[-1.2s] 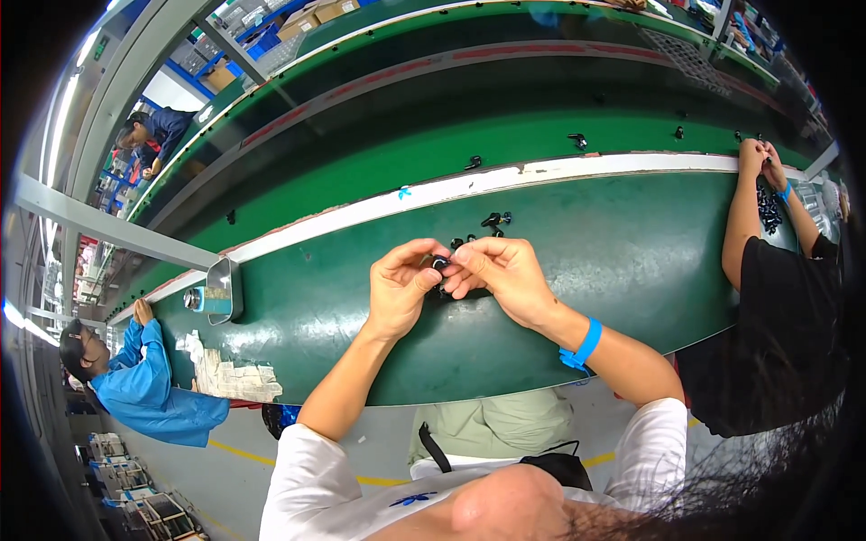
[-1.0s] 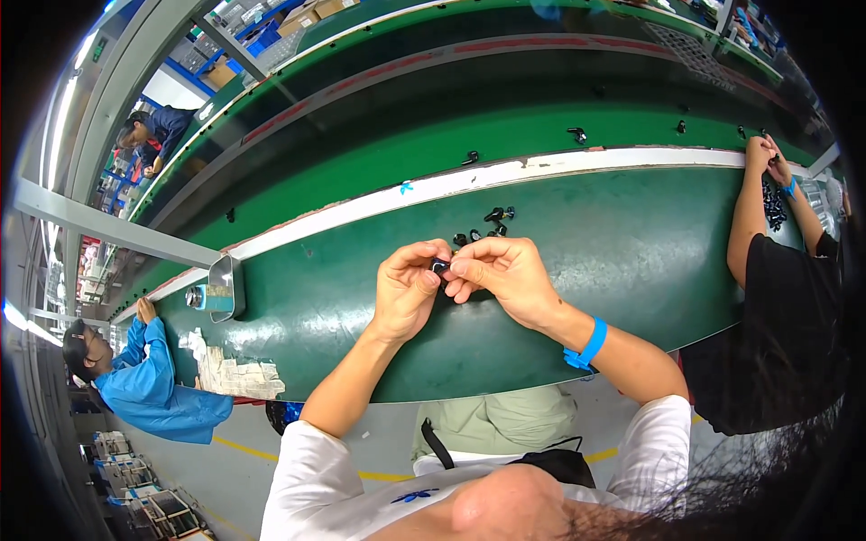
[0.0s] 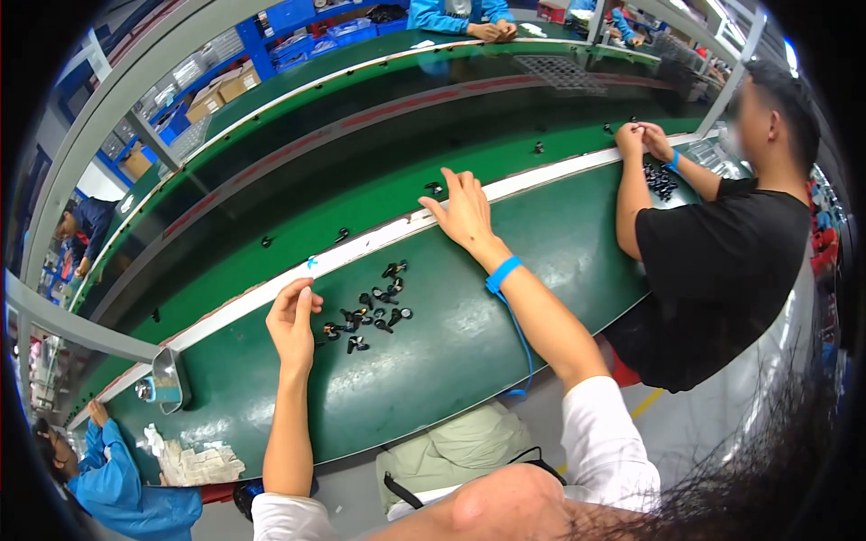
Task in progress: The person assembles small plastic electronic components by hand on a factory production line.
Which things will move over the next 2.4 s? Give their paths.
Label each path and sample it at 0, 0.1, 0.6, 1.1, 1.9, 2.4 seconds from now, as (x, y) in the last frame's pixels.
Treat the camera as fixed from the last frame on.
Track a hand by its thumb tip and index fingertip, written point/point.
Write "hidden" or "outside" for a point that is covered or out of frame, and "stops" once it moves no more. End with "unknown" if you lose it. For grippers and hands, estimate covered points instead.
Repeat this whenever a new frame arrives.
black earbud: (434, 188) (430, 192) (318, 309) (318, 310) (336, 323) (334, 322)
left hand: (306, 291)/(309, 280) (311, 294)/(315, 284) (364, 320)/(356, 290) (353, 326)/(356, 308) (364, 342)/(362, 327) (357, 336)/(359, 319)
right hand: (426, 200)/(438, 182) (429, 194)/(443, 175) (372, 309)/(360, 295) (372, 317)/(367, 310) (369, 330)/(372, 321) (370, 333)/(369, 320)

